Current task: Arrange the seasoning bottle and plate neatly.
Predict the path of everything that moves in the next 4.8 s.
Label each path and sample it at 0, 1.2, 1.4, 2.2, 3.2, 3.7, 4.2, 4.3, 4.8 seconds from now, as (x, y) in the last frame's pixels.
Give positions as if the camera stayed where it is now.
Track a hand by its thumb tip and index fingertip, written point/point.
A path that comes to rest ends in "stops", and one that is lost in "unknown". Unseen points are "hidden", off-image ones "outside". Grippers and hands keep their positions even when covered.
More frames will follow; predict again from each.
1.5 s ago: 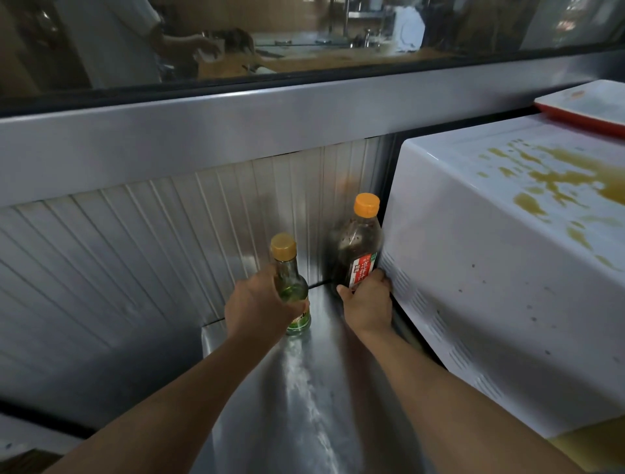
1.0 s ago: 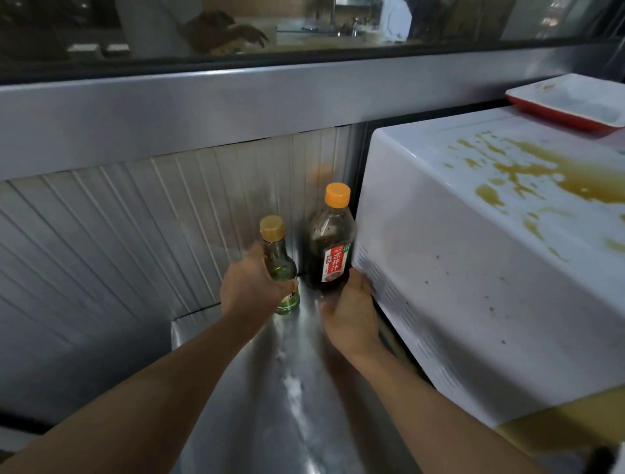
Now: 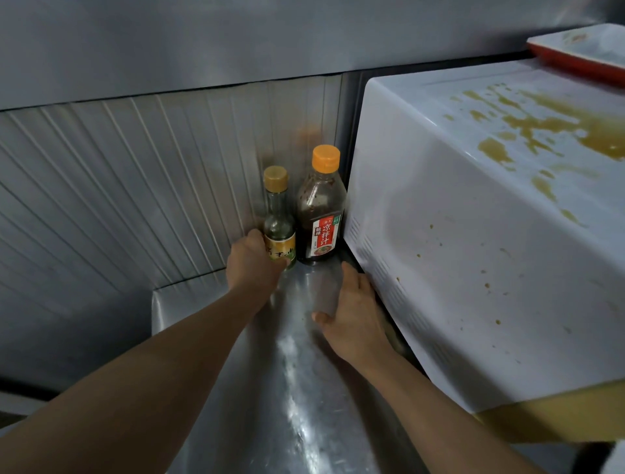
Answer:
left hand: (286, 259)/(265, 245) (249, 457)/(246, 344) outside/(334, 401) outside outside outside outside outside unknown
right hand: (312, 308)/(343, 253) outside/(406, 362) outside/(534, 425) outside outside outside outside outside unknown

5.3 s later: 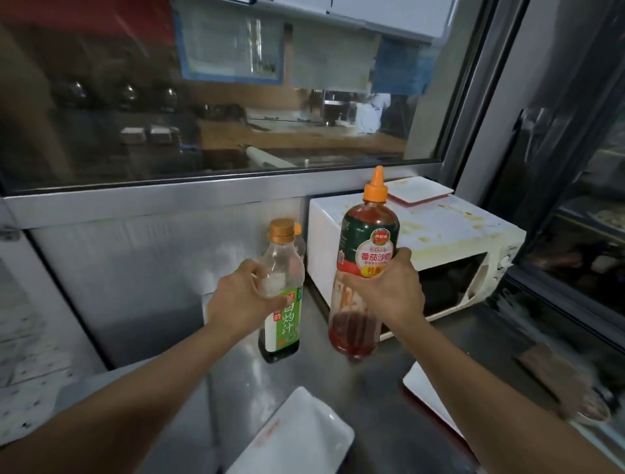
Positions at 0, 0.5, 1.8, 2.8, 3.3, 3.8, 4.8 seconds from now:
clear bottle with green label and gold cap: (281, 291) (222, 277) (253, 254) stops
large ketchup squeeze bottle with orange nozzle: (364, 267) (299, 256) (299, 243) (246, 249) (222, 253) stops
left hand: (292, 296)/(265, 276) (230, 280)/(209, 265) (257, 263)/(241, 254) (198, 288)/(199, 271) (174, 302)/(178, 287) (187, 303)/(188, 286) (210, 298)/(215, 285)
right hand: (338, 271)/(384, 256) (274, 260)/(320, 249) (282, 256)/(312, 243) (229, 262)/(261, 247) (207, 267)/(237, 252) (221, 294)/(246, 282) (232, 313)/(255, 283)

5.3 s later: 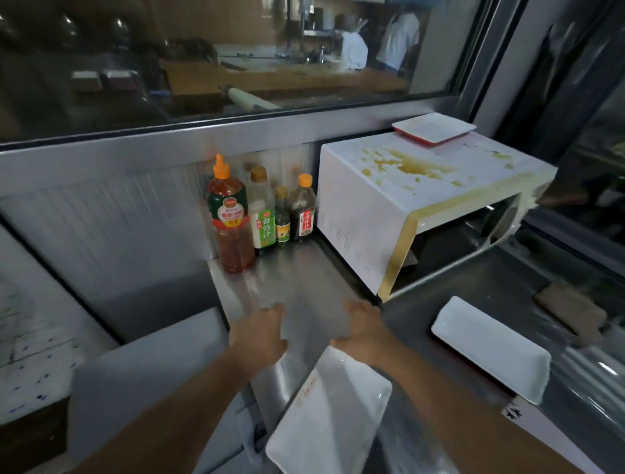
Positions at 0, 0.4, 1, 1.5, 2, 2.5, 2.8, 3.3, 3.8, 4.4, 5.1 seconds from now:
white rectangular plate with red underside: (330, 415) (330, 415) (331, 424) (398, 385) (493, 357) (492, 342) (487, 345) (487, 344) (443, 352) (328, 347) (265, 292)
white rectangular plate with red underside: (491, 348) (491, 348) (491, 348) (491, 348) (491, 348) (491, 348) (491, 348) (447, 378) (422, 392) hidden hidden
left hand: (286, 332)/(282, 308) (295, 420)/(269, 392) outside/(266, 463) (340, 399)/(331, 384) (430, 338)/(433, 325) (438, 311)/(440, 304) (434, 315)/(437, 309) (432, 326)/(435, 312) (392, 366)/(387, 351) (284, 394)/(273, 374) (222, 321)/(217, 308)
right hand: (329, 335)/(344, 300) (369, 378)/(369, 343) (381, 379)/(372, 369) (465, 379)/(465, 367) (573, 384)/(569, 383) (541, 381)/(550, 379) (530, 379)/(538, 380) (540, 376)/(547, 367) (496, 358)/(495, 342) (376, 326)/(371, 315) (305, 276)/(305, 268)

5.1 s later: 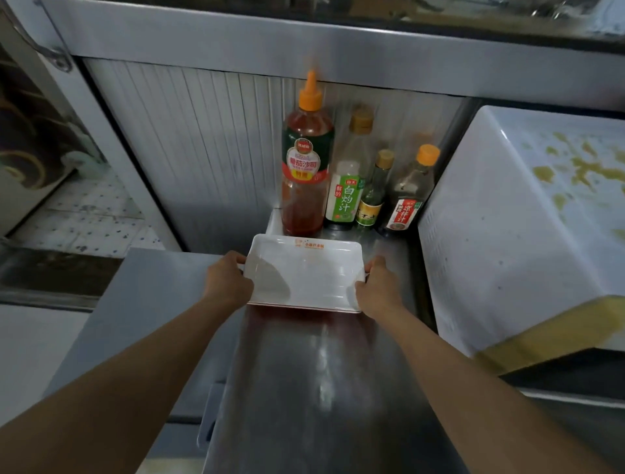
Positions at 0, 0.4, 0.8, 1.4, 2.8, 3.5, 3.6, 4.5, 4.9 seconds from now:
white rectangular plate with red underside: outside outside outside outside outside (592, 114) (558, 110) (302, 196) (305, 245)
left hand: (241, 279)/(246, 262) (245, 270)/(247, 254) (252, 274)/(247, 252) (359, 205)/(363, 180) outside (614, 117)/(587, 93) (578, 114)/(552, 86) (209, 205)/(215, 173) (229, 241)/(242, 223)
right hand: (361, 281)/(367, 270) (361, 273)/(364, 264) (340, 279)/(358, 248) (457, 223)/(461, 159) outside outside outside (393, 214)/(387, 210) (366, 258)/(364, 248)

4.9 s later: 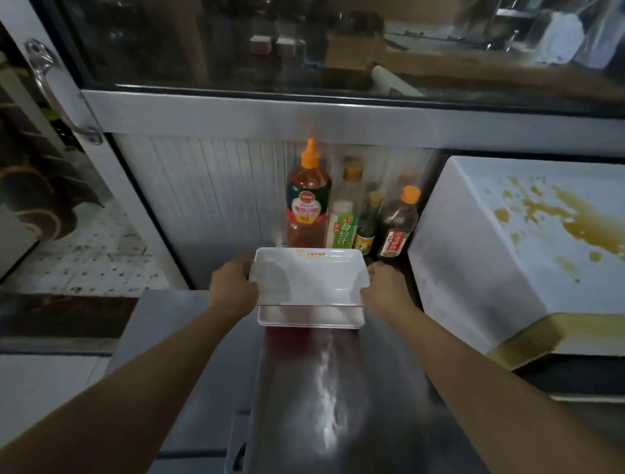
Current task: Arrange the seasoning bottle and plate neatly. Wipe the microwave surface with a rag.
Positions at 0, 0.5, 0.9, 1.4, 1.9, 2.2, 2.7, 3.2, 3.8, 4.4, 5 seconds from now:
white rectangular plate with red underside: (310, 278) (312, 295) (310, 296) (312, 297) (320, 302) stops
left hand: (247, 283)/(256, 264) (260, 302)/(261, 287) (261, 306)/(260, 289) (274, 312)/(269, 285) (318, 348)/(311, 309) (389, 422)/(375, 371) outside outside outside outside outside
right hand: (367, 289)/(364, 279) (361, 306)/(363, 292) (360, 311)/(362, 291) (354, 334)/(360, 298) (402, 383)/(395, 328) outside/(466, 395) outside outside outside outside outside

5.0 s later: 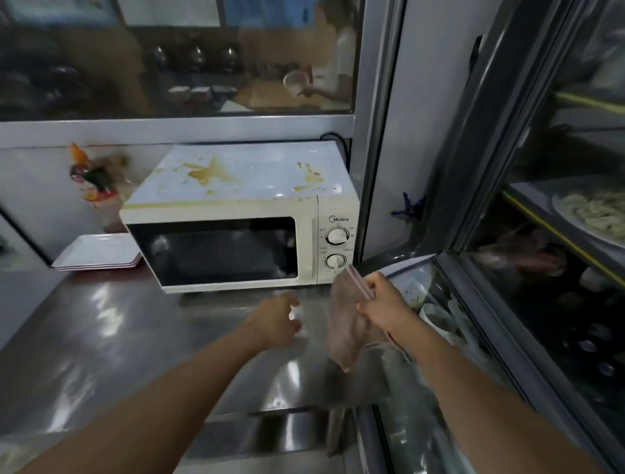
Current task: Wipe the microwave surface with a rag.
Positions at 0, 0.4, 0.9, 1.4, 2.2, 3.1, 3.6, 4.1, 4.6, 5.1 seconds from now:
brown rag: (350, 318) (298, 256) (295, 221) (305, 197) (303, 174) (240, 184) (221, 181) (197, 174) (184, 172) (168, 187)
left hand: (299, 318)/(297, 300) (276, 254)/(286, 258) (265, 206)/(266, 187) (278, 181)/(282, 160) (251, 168)/(255, 152) (180, 182)/(185, 167) (156, 176)/(158, 157) (151, 186)/(149, 166) (143, 186)/(137, 161) (128, 186)/(125, 167)
right hand: (358, 303)/(358, 287) (312, 236)/(306, 200) (310, 205)/(308, 180) (310, 173)/(318, 160) (283, 170)/(277, 158) (222, 177)/(221, 164) (206, 178)/(200, 164) (179, 168)/(181, 157) (163, 167)/(160, 159) (131, 187)/(131, 192)

